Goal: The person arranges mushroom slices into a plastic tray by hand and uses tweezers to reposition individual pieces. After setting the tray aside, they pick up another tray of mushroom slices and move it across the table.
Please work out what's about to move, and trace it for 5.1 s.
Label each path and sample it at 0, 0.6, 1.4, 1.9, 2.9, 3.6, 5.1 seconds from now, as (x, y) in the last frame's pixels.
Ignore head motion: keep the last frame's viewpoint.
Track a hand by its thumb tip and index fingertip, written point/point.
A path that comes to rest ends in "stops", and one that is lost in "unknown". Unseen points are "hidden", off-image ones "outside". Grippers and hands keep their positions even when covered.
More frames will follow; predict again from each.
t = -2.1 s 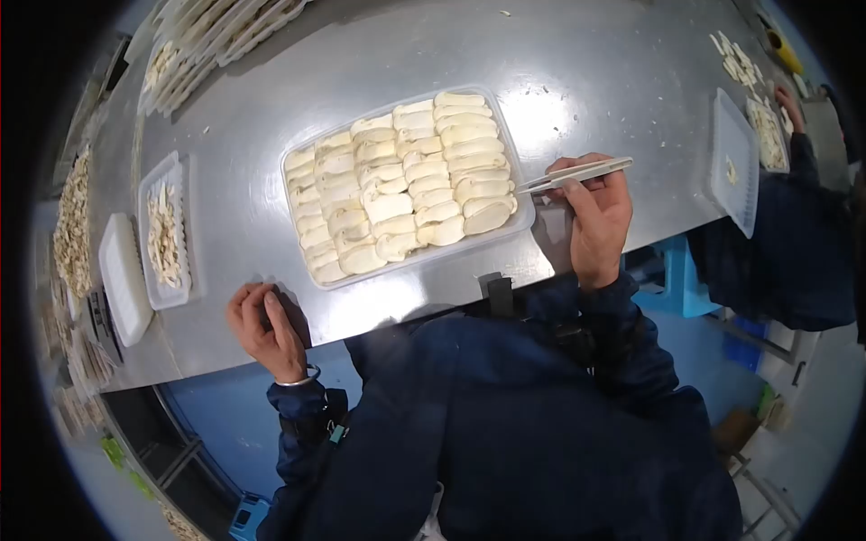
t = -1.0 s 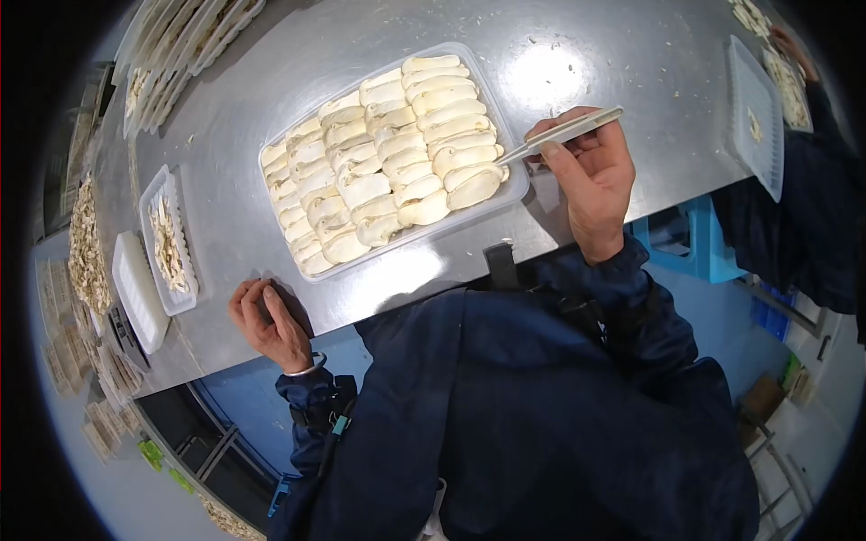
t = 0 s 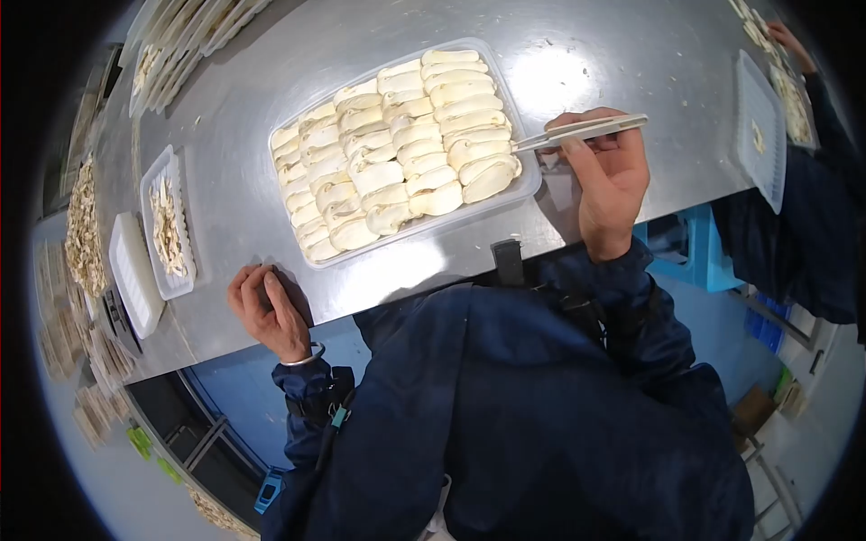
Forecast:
metal tweezers: (582, 131) (554, 141) (559, 137) (558, 138) (541, 147) (546, 138) (542, 130)
right hand: (565, 140)/(580, 115) (536, 156)/(548, 122) (545, 150)/(553, 117) (545, 151)/(555, 118) (526, 160)/(534, 128) (528, 154)/(543, 119) (525, 146)/(536, 112)

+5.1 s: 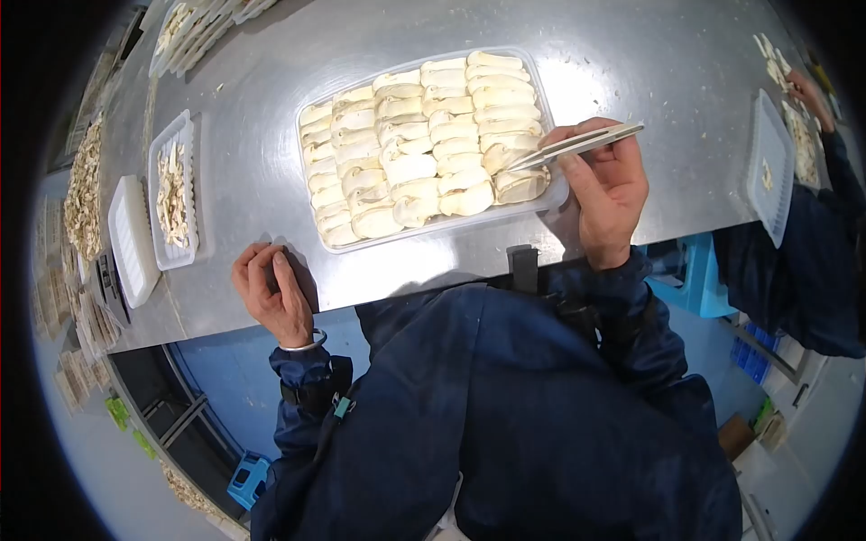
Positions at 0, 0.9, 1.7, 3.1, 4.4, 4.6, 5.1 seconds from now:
metal tweezers: (578, 145) (578, 146) (579, 154) (577, 151) (585, 157) (603, 167) (543, 134)
right hand: (560, 158)/(575, 127) (565, 157)/(580, 125) (562, 168)/(575, 135) (560, 164)/(573, 130) (569, 171)/(587, 134) (577, 181)/(610, 144) (518, 150)/(523, 108)

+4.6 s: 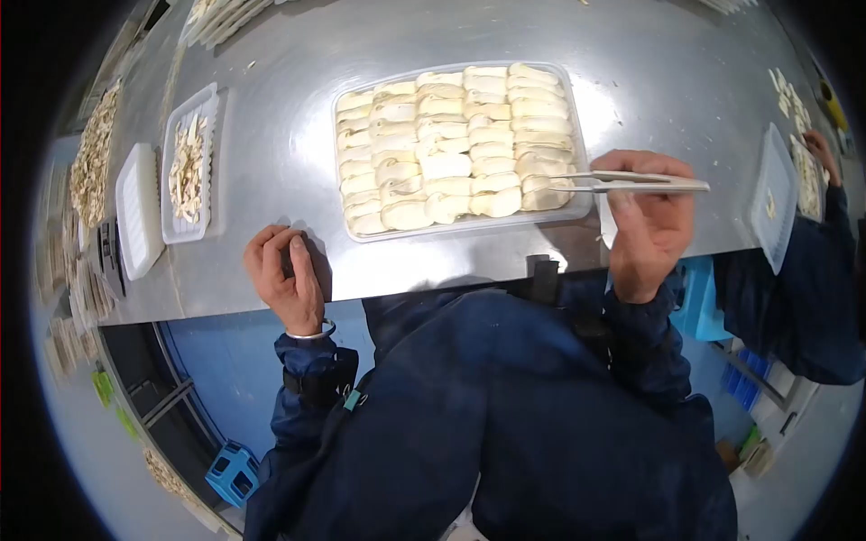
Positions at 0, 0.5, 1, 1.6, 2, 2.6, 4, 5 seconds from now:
metal tweezers: (631, 183) (588, 146) (444, 129) (416, 147) (424, 141) (570, 127) (540, 126) (540, 105)
right hand: (605, 194)/(639, 163) (563, 158)/(574, 120) (433, 151)/(427, 129) (415, 160)/(398, 141) (420, 154)/(403, 135) (548, 135)/(564, 110) (527, 139)/(533, 111) (527, 118)/(542, 82)

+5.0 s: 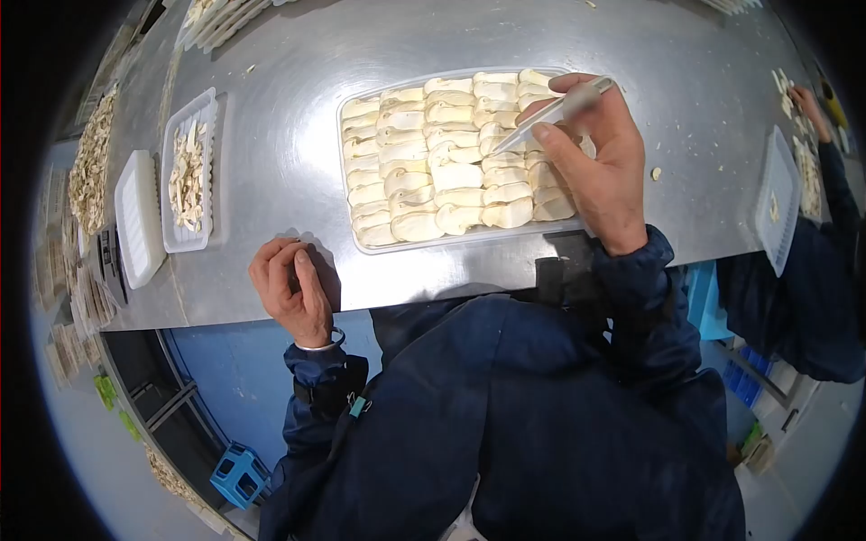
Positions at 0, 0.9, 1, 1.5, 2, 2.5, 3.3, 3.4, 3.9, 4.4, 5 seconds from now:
metal tweezers: (552, 115) (548, 116) (548, 116) (554, 113) (554, 131) (551, 128) (592, 145) (569, 151) (545, 144) (541, 144) (556, 139)
right hand: (540, 129)/(554, 91) (536, 129)/(550, 91) (536, 129)/(550, 93) (542, 127)/(556, 91) (538, 147)/(552, 111) (537, 145)/(549, 107) (576, 161)/(590, 124) (554, 172)/(565, 132) (533, 161)/(539, 122) (530, 163)/(533, 123) (544, 154)/(553, 115)

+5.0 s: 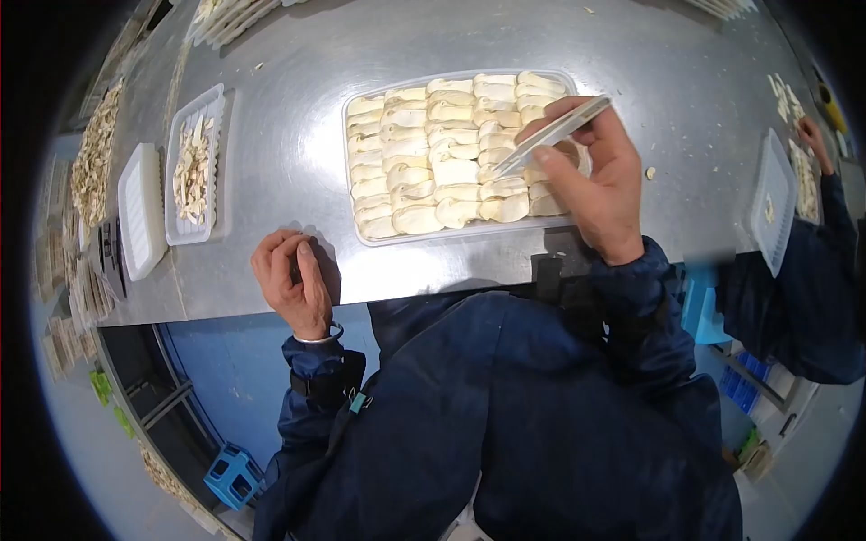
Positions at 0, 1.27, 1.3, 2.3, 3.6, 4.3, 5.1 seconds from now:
metal tweezers: (552, 135) (738, 163) (738, 163) (730, 162) (599, 145) (588, 136) (582, 135)
plastic tray with neat rows of mushroom slices: (461, 156) (465, 129) (464, 126) (478, 101) stops
left hand: (304, 244)/(302, 238) (318, 200)/(331, 176) (316, 194)/(330, 170) (281, 254)/(257, 221) (301, 248)/(280, 224) stops
right hand: (541, 150)/(550, 113) (701, 176)/(698, 154) (696, 178)/(692, 155) (736, 169)/(734, 160) (579, 155)/(600, 134) (570, 143)/(590, 124) (567, 141)/(584, 123)

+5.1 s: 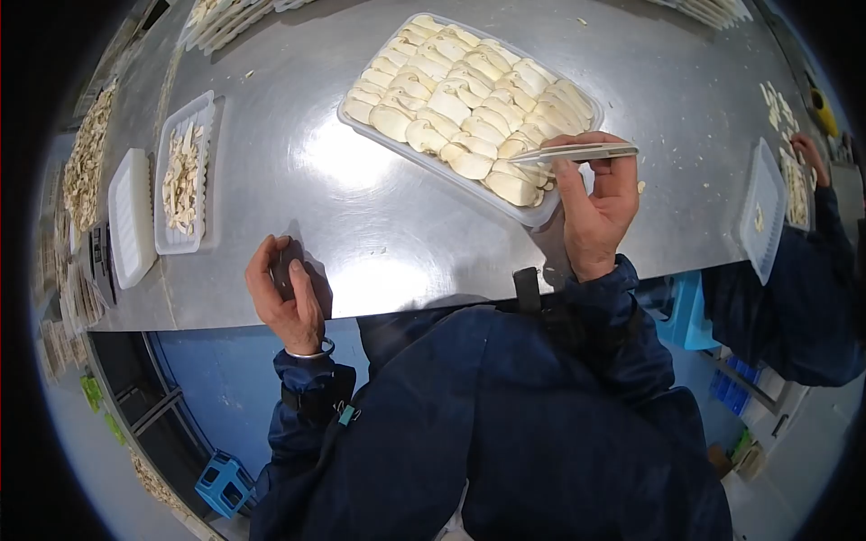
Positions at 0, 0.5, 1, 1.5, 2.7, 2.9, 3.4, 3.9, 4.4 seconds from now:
metal tweezers: (574, 153) (578, 154) (576, 151) (572, 163) (575, 161) (574, 161) (575, 167) (602, 176) (593, 174)
right hand: (558, 158)/(575, 139) (563, 158)/(582, 139) (560, 156)/(578, 137) (555, 170)/(575, 147) (561, 166)/(580, 143) (560, 166)/(582, 144) (558, 170)/(582, 148) (586, 179)/(610, 159) (574, 179)/(596, 160)

